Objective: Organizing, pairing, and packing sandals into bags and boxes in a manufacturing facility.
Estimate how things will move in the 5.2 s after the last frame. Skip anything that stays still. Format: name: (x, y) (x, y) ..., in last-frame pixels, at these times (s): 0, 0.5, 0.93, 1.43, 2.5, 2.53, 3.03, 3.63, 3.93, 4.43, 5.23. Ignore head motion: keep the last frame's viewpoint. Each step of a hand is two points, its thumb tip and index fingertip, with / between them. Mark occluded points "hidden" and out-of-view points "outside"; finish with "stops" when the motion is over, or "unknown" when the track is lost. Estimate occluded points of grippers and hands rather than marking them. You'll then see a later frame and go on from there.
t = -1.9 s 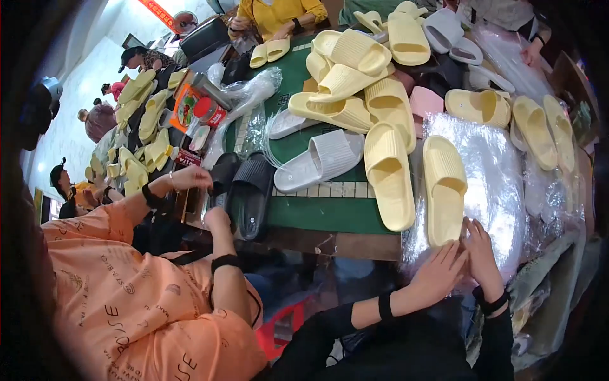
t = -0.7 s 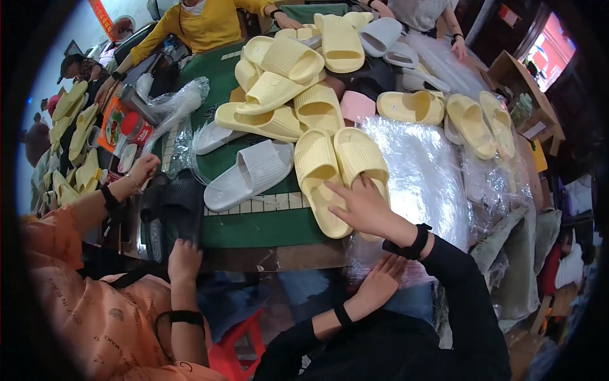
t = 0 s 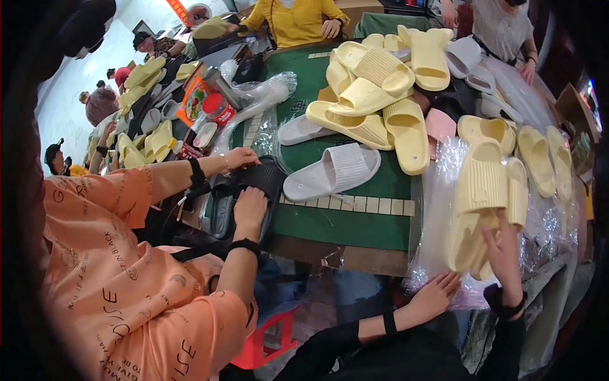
pair of yellow sandals: (487, 210) (488, 243) (492, 241) (492, 327) (470, 325) (470, 325) (471, 321) (492, 286) (486, 264) (477, 243) (458, 213)
clear plastic bag: (452, 210) (452, 210) (452, 210) (452, 210) (473, 216) (473, 215) (474, 208) (473, 216) (477, 221) (478, 229) (467, 222)
left hand: (448, 301)/(458, 280) (452, 288)/(459, 271) (452, 289)/(457, 271) (444, 264)/(453, 256) (451, 273)/(450, 258) (451, 273)/(451, 259) (457, 271)/(459, 263) (469, 282)/(482, 262) (466, 294)/(485, 279) (458, 311)/(477, 303) (446, 280)/(458, 263)
right hand: (485, 232)/(496, 211) (494, 252)/(495, 236) (499, 257)/(502, 241) (502, 357)/(492, 333) (486, 353)/(480, 334) (486, 353)/(480, 335) (485, 349)/(478, 329) (489, 315)/(495, 292) (480, 293)/(485, 279) (473, 266)/(480, 254) (473, 273)/(483, 246)

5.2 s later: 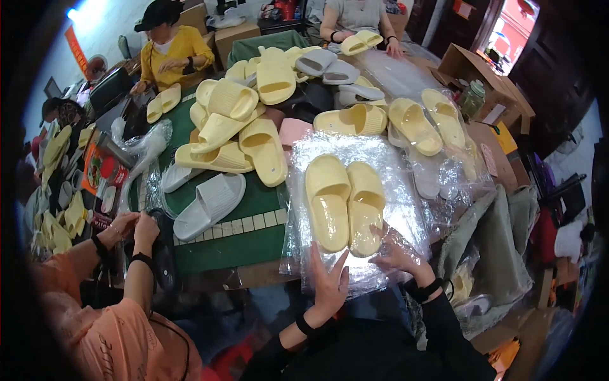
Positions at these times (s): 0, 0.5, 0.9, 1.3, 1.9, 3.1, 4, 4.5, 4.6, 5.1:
pair of yellow sandals: (344, 205) (342, 193) (341, 187) (348, 185) (375, 185) (456, 281) (444, 285) (444, 285) (444, 285) hidden
clear plastic bag: (352, 210) (351, 208) (352, 207) (353, 206) (376, 207) (455, 283) (444, 288) (444, 288) (444, 288) hidden
bagged pair of yellow sandals: (429, 125) (429, 125) (429, 125) (429, 125) (429, 125) (429, 125) (439, 105) (557, 144) (573, 187) (578, 262)
bagged pair of grey sandals: (439, 175) (439, 175) (439, 175) (439, 175) (439, 175) (439, 175) (439, 175) (491, 194) (498, 234) (506, 266)
green woven sack: (485, 255) (485, 255) (485, 255) (485, 255) (485, 255) (497, 268) (486, 269) (470, 293) (470, 312) (486, 290)
left hand: (344, 269)/(346, 251) (336, 269)/(340, 248) (329, 273)/(340, 251) (324, 262)/(327, 246) (349, 274)/(348, 247) (419, 310)/(427, 303) (402, 313)/(403, 308) (416, 304)/(418, 303) (419, 305)/(425, 303) (436, 302)/(445, 301)
right hand: (373, 252)/(373, 226) (343, 255)/(365, 213) (357, 245)/(369, 217) (360, 293)/(354, 245) (413, 231)/(423, 216) (462, 267)/(479, 247) (458, 135)/(456, 121) (557, 195)/(563, 180) (562, 236)/(570, 221) (533, 279)/(545, 270)

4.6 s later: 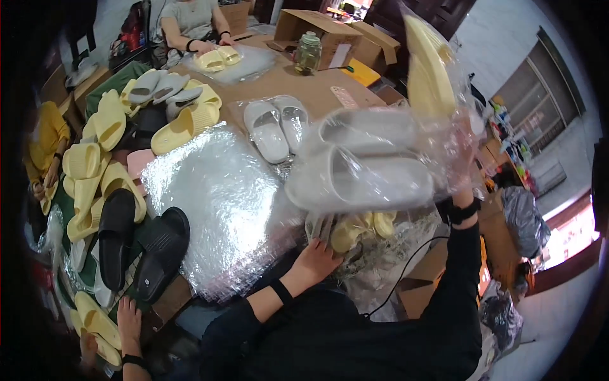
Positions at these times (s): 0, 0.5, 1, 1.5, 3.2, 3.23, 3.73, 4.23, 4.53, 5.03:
bagged pair of yellow sandals: (433, 76) (482, 144) (371, 168) (401, 207) (415, 225) stops
bagged pair of grey sandals: (366, 162) (397, 187) (362, 211) (371, 200) hidden hidden (339, 181) stops
bagged pair of grey sandals: (276, 128) (276, 128) (276, 128) (276, 128) (309, 123) (292, 126) (390, 114) (406, 189) (373, 206) (387, 222)
green woven sack: (381, 248) (377, 222) (384, 209) (389, 206) (406, 207) (389, 202) (383, 224) (398, 216) (391, 209) (382, 216)
left hand: (329, 263)/(334, 258) (337, 255)/(345, 249) (346, 275)/(355, 270) (350, 282)/(368, 272) (347, 285)/(360, 278) (337, 281)/(349, 273) (335, 281)/(351, 272) (352, 269)/(366, 263) (353, 265)/(367, 258) (334, 249)/(341, 240)
right hand: (450, 131)/(454, 113) (438, 185)/(449, 171) (365, 210)/(365, 200) (376, 244)/(379, 237) (333, 126)/(334, 128) (311, 123)/(312, 126) (435, 97)/(429, 101) (396, 217)/(389, 209) (377, 247)/(372, 246) (410, 242)/(414, 241)

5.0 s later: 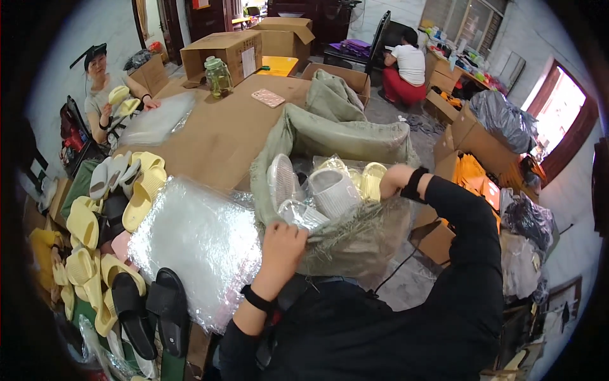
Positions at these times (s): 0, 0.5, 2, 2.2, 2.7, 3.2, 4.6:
pair of black sandals: (152, 312) (152, 312) (152, 312) (150, 312) (146, 286) (168, 289) (168, 289)
green woven sack: (333, 190) (316, 192) (318, 185) stops
left hand: (301, 244)/(302, 233) (275, 256)/(263, 232) (156, 314)/(147, 306) (152, 316)/(146, 311) (143, 288)/(136, 287) (287, 272)/(281, 268) (273, 300)/(272, 308)
right hand: (383, 197)/(388, 195) (309, 265)/(290, 254) (227, 359)/(224, 353) (214, 341)/(212, 337) outside outside (206, 267)/(199, 259)

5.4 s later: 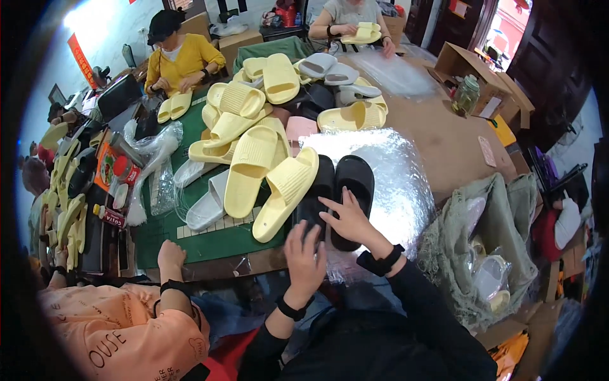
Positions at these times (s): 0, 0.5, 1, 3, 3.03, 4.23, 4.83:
pair of black sandals: (338, 198) (332, 196) (364, 195) (390, 246) (388, 248) (367, 259) (360, 282)
pair of yellow sandals: (269, 183) (263, 179) (221, 110) (248, 143) stops
clear plastic bag: (385, 190) (385, 190) (385, 190) (385, 190) (385, 190) (347, 176) (358, 186)
left hand: (322, 245)/(316, 227) (278, 231)/(267, 213) (239, 171)/(221, 154) (336, 244)/(336, 237) (335, 245)/(335, 237) (327, 234)/(327, 219) (323, 226)/(325, 213)
right hand: (323, 215)/(323, 199) (321, 203)/(334, 191) (369, 209)/(376, 197) (413, 266)/(401, 239) (411, 269)/(398, 242) (402, 288)/(388, 260) (389, 306)/(381, 290)

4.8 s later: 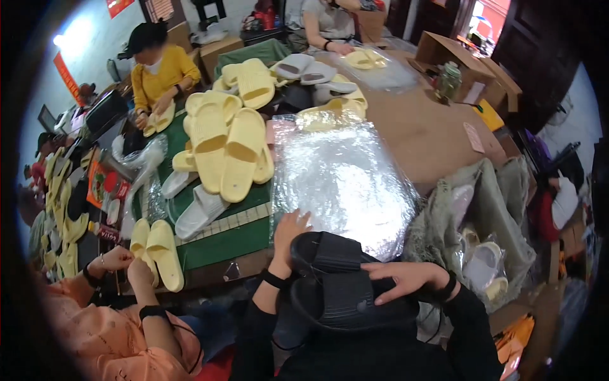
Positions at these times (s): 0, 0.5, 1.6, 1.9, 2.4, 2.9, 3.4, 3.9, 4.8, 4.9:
pair of black sandals: (343, 283) (345, 281) (372, 229) (359, 216) (356, 205) (341, 194) (339, 185) (337, 184) stops
clear plastic bag: (338, 186) (349, 189) (361, 190) (360, 193) (348, 197) (331, 200) (343, 193) (346, 194) (352, 194) (353, 196)
left hand: (308, 227)/(309, 215) (300, 216)/(299, 212) (337, 237)/(340, 231) (346, 245)/(349, 238) (327, 245)/(315, 223) (321, 245)/(315, 224) (323, 247)/(318, 224) (318, 248)/(314, 224) (326, 245)/(329, 238) (330, 244)/(332, 239)
right hand: (377, 304)/(369, 288) (377, 302)/(367, 287) (372, 248)/(380, 239) (364, 233)/(368, 224) (350, 215)/(359, 204) (339, 216)/(342, 190) (342, 238)/(338, 213) (361, 238)/(359, 204) (345, 257)/(335, 219) (348, 252)/(336, 214)

